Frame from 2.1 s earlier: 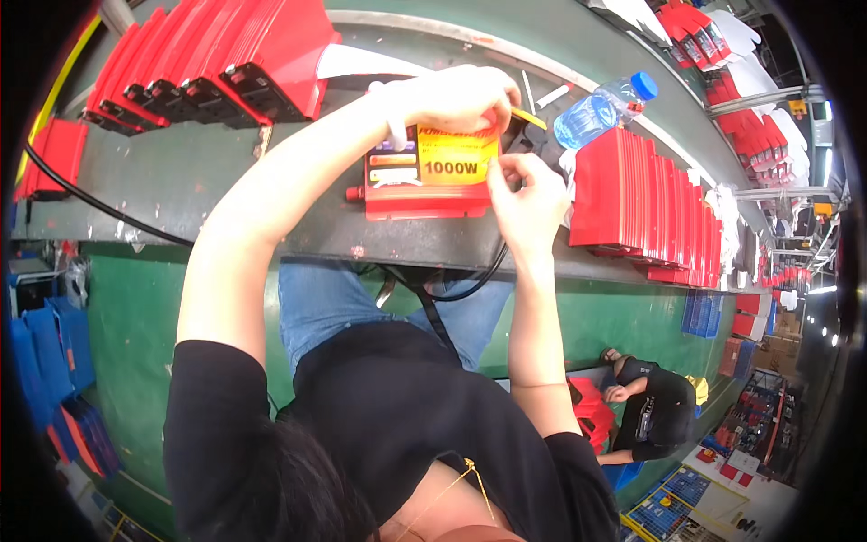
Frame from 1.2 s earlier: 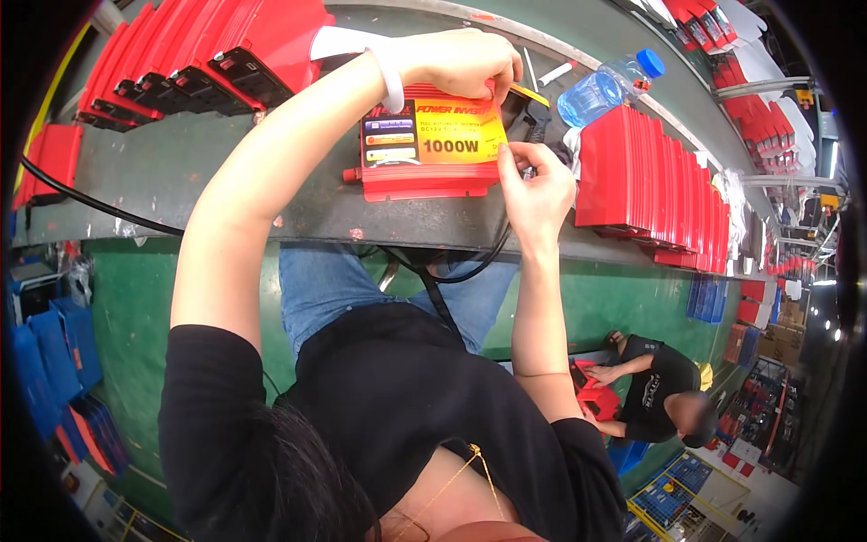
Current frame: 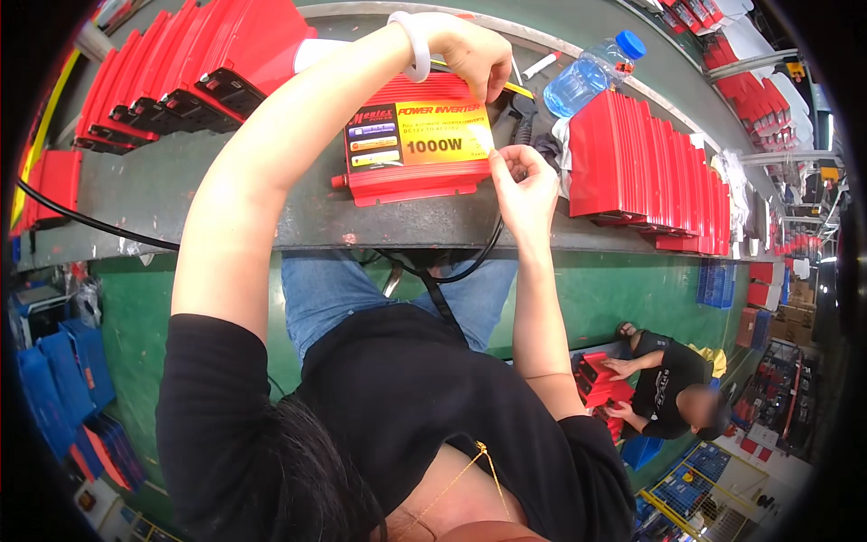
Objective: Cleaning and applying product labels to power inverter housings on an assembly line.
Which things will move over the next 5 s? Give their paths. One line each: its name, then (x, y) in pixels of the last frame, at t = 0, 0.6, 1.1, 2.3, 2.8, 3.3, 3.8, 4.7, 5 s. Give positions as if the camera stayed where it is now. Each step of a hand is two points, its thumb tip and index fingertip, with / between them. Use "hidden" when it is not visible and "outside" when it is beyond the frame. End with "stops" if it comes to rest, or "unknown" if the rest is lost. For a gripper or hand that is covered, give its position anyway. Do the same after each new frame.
left hand: (479, 101)/(483, 96) (478, 66)/(495, 50) (383, 173)/(363, 106) (358, 213)/(344, 154) (359, 215)/(350, 159) (366, 215)/(354, 164) (357, 213)/(345, 164) (364, 217)/(351, 166) (364, 216)/(350, 165)
right hand: (492, 153)/(495, 158) (511, 159)/(520, 158) (477, 178)/(508, 139) (305, 190)/(325, 126) (411, 208)/(442, 143) (297, 287)/(286, 241) (433, 193)/(425, 172) (325, 285)/(314, 234) (395, 197)/(382, 182)

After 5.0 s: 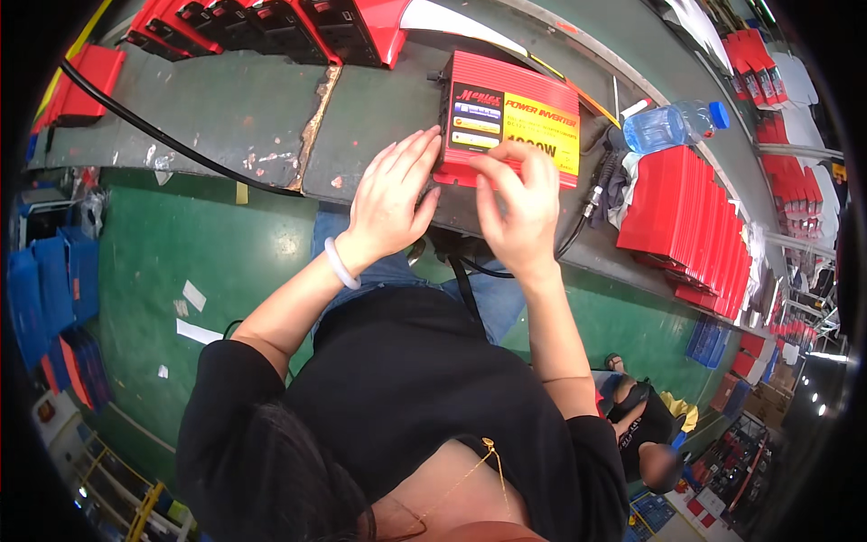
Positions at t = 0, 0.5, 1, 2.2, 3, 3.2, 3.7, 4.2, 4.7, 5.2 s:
black air blow gun with hose: (610, 157) (610, 157) (614, 158) (691, 212) (596, 223) (594, 221) (650, 179) (616, 115) (599, 127) (604, 132)
left hand: (434, 190)/(439, 137) (435, 190)/(440, 137) (452, 179)/(426, 76) (458, 178)/(463, 110) (459, 169)/(471, 125) (459, 171)/(470, 127) (452, 164)/(457, 113) (441, 157)/(445, 109) (440, 154)/(444, 108) (463, 181)/(467, 129)
right hand: (481, 183)/(476, 165) (449, 177)/(453, 151) (603, 160)/(627, 159) (689, 231)/(684, 173) (602, 262)/(608, 260) (602, 258)/(611, 256) (632, 211)/(624, 202) (609, 117)/(629, 116) (595, 190)/(599, 189) (562, 191)/(565, 185)

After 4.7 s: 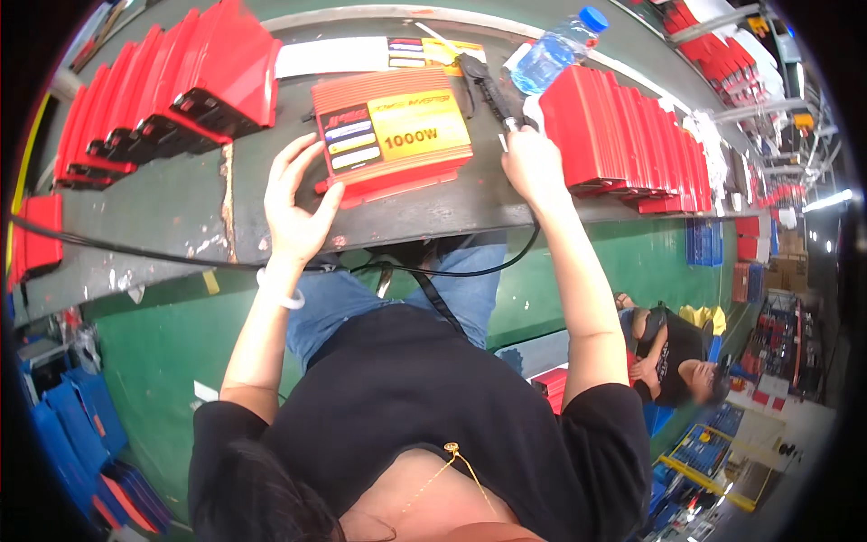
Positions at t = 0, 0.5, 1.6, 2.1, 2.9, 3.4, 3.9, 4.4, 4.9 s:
left hand: (338, 184)/(322, 144) (366, 200)/(347, 152) (335, 206)/(324, 190) (357, 196)/(334, 167) stops
right hand: (510, 149)/(515, 146) (467, 166)/(470, 159) (386, 163)/(382, 155) (373, 175)/(366, 168) (373, 177)/(363, 169) (376, 183)/(361, 175) stops

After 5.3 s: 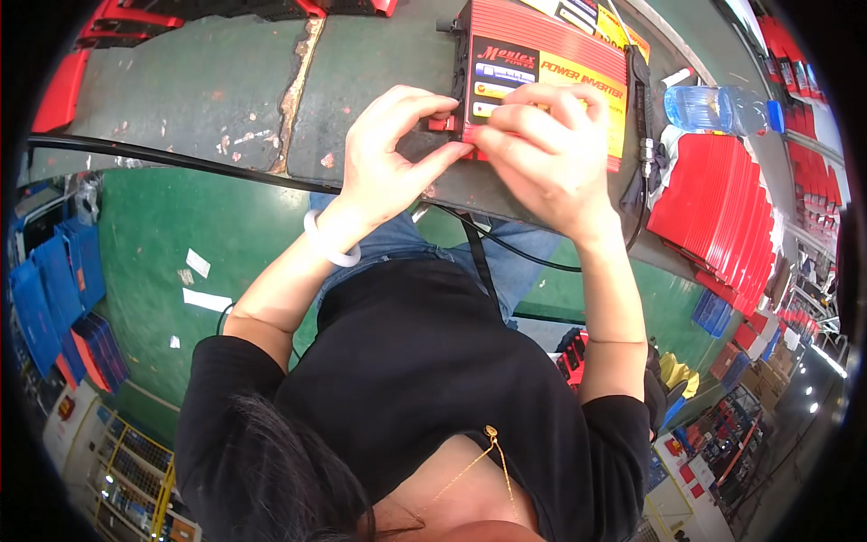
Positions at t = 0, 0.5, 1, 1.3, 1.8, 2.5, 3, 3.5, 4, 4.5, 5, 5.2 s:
black air blow gun with hose: (638, 92) (638, 92) (638, 92) (638, 92) (638, 92) (743, 180) (659, 268) (646, 257) (633, 245) (627, 248) (634, 245) (671, 200)
left hand: (462, 148)/(455, 105) (463, 147)/(455, 105) (456, 150)/(453, 105) (462, 147)/(460, 104) (439, 139)/(433, 100) (458, 136)/(449, 100) (456, 134)/(459, 98) (458, 134)/(462, 99) (458, 135)/(460, 101) (451, 136)/(466, 116) (435, 120)/(436, 101) (452, 61)/(445, 15)
right hand: (494, 148)/(489, 137) (491, 140)/(490, 129) (490, 149)/(485, 133) (529, 138)/(529, 128) (626, 159)/(635, 145) (701, 216)/(710, 144) (657, 324)/(651, 287) (650, 303)/(659, 281) (643, 289)/(656, 269) (637, 297)/(651, 274) (635, 289)/(647, 270) (667, 245)/(674, 235)

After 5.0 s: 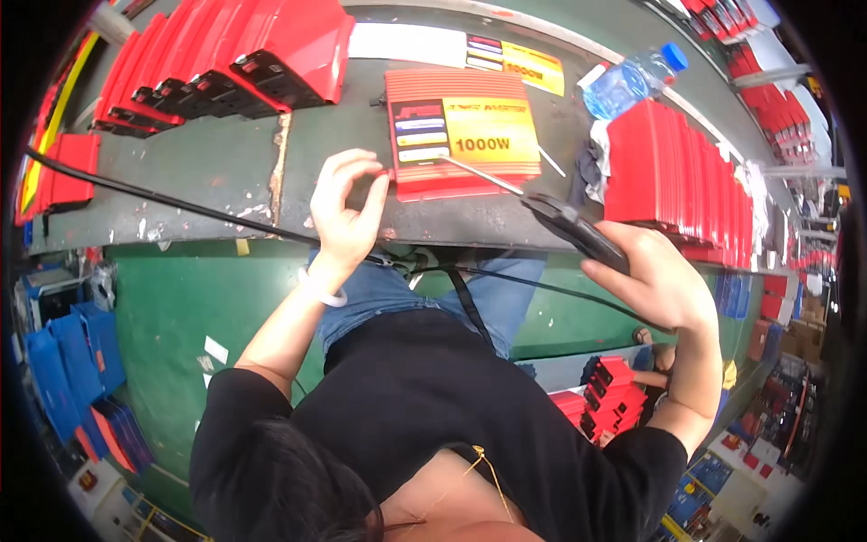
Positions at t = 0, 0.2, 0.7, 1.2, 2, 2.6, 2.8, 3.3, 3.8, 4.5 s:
red power inverter with yellow 1000W label: (462, 133) (462, 133) (462, 133) (462, 133) (457, 132) (606, 280) (711, 344) (724, 263) (751, 278) hidden
yellow 1000W product label: (463, 131) (463, 131) (463, 131) (463, 131) (457, 134) (601, 287) (710, 355) (727, 259) (752, 274) hidden
black air blow gun with hose: (574, 230) (593, 177) (533, 107) (597, 115) (560, 106) stops
left hand: (387, 177)/(383, 162) (388, 127)/(376, 92) (402, 100)/(391, 72) (360, 107)/(361, 98) (381, 121)/(379, 106) (548, 226)/(568, 160) (562, 241)/(577, 193) (492, 237)/(500, 204) (502, 247)/(504, 210) (430, 273)/(434, 243)
right hand: (590, 270)/(601, 252) (604, 218)/(615, 210) (563, 145)/(585, 157) (593, 125)/(614, 107) (534, 122)/(521, 112) (618, 341)/(624, 287) (680, 385)/(688, 360) (719, 269)/(715, 270) (771, 376)/(774, 363) (773, 159)/(750, 122)

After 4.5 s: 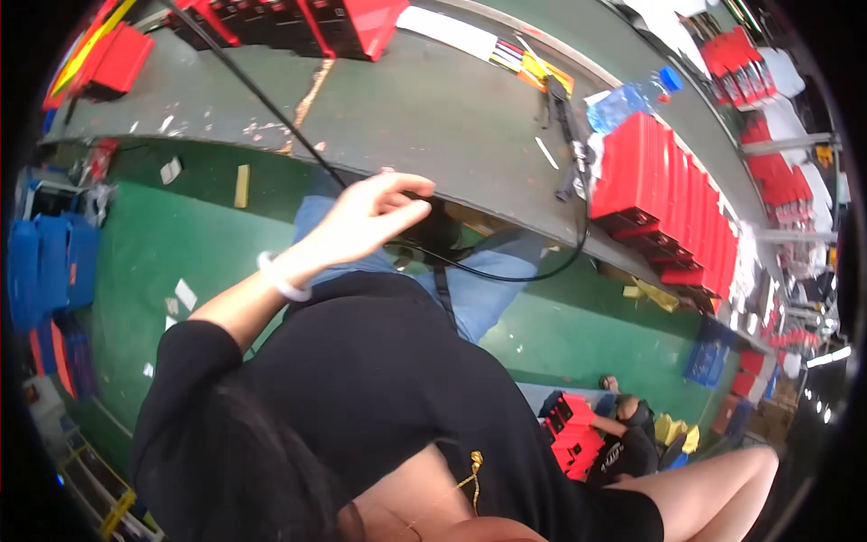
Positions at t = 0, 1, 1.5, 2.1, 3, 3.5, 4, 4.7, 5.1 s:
red power inverter without label: (359, 24) (359, 24) (373, 1) (430, 141) (427, 97) (435, 69) (439, 66) (446, 79) (444, 95)
dark gray cloth: (573, 176) (573, 176) (573, 176) (573, 176) (596, 168) (598, 77) (437, 152) (552, 104) (612, 135)
left hand: (419, 210)/(429, 189) (411, 185)/(418, 171) (367, 175)/(374, 153) (364, 146)/(347, 55) (338, 61)/(371, 58) (346, 56)/(388, 58) (347, 47)/(387, 54) (356, 52)/(399, 54) (351, 58)/(394, 63)
right hand: (742, 136)/(720, 106) (680, 18)/(657, 2) outside (481, 130)/(463, 107) (604, 146)/(608, 149) (599, 77)/(618, 73) (469, 155)/(461, 138) (566, 126)/(561, 114) (616, 137)/(629, 126)

